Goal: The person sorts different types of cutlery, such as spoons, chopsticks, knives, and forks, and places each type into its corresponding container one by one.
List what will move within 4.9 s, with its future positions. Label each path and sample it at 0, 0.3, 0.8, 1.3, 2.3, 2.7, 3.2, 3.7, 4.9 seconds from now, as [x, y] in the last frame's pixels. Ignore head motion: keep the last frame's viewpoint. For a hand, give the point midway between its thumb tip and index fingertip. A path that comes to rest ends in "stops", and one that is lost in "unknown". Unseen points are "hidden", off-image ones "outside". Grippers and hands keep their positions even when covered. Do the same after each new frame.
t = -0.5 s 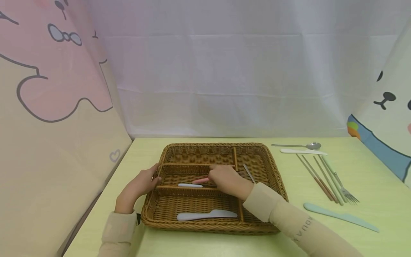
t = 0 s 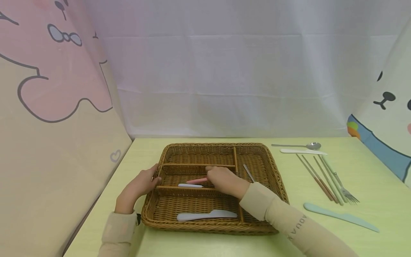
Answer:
right hand: [209, 183] [208, 188] [209, 188] [210, 183] [241, 173] [262, 175] [289, 182] [309, 201] [322, 213]

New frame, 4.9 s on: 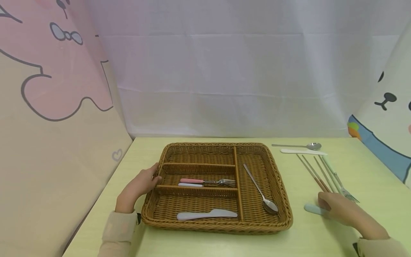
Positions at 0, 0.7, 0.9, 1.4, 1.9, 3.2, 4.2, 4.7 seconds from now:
mint green knife: [340, 216] [338, 208] [336, 203] [324, 193] [302, 185] [241, 185] [214, 201] [212, 204]
right hand: [323, 212] [317, 202] [316, 197] [304, 188] [283, 181] [223, 187] [198, 208] [200, 214]

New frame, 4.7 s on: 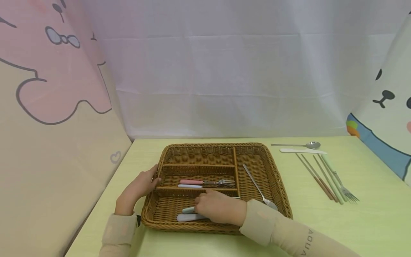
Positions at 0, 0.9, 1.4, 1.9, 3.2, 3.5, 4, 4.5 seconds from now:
right hand: [200, 215] [204, 214] [216, 196] [237, 177] [297, 167] [305, 170] [311, 173] [313, 176]

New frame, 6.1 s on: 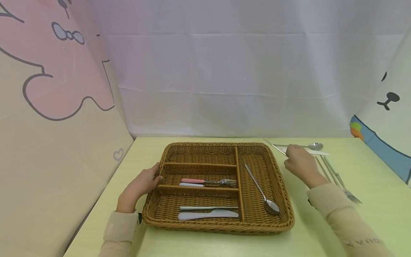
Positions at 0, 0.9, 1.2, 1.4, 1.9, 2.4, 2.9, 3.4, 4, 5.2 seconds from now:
brown-handled metal chopstick: [292, 159] [256, 152] [253, 152] [247, 151] [234, 153] [222, 157] hidden hidden hidden hidden
right hand: [292, 161] [254, 153] [248, 151] [242, 150] [231, 151] [220, 156] [219, 165] [217, 167] [213, 168] [235, 146]

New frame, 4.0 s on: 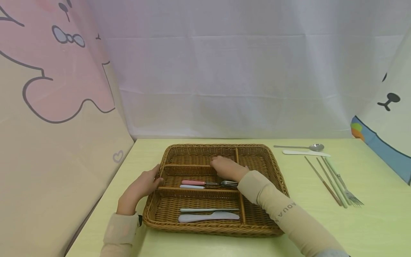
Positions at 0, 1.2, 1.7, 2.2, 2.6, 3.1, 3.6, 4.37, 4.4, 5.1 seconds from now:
brown-handled metal chopstick: [323, 181] [323, 181] [323, 181] [323, 181] [323, 181] [323, 181] [321, 179] [321, 177] [321, 177] [306, 163]
right hand: [213, 170] [235, 148] [256, 144] [282, 149] [302, 162] [314, 170] [319, 171] [319, 174] [318, 174] [302, 162]

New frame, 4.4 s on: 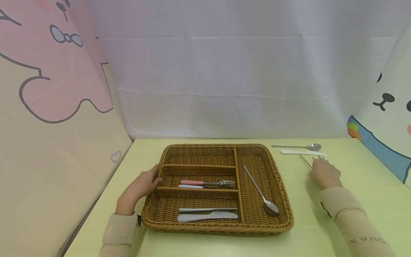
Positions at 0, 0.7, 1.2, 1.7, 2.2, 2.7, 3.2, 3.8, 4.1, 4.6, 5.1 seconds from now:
brown-handled metal chopstick: [319, 176] [303, 162] [282, 154] [262, 150] [245, 152] [229, 155] [219, 156] [209, 159] [208, 163] hidden hidden
right hand: [316, 173] [300, 161] [279, 153] [258, 148] [239, 148] [224, 153] [213, 158] [208, 165] [208, 167] [207, 166] [209, 163]

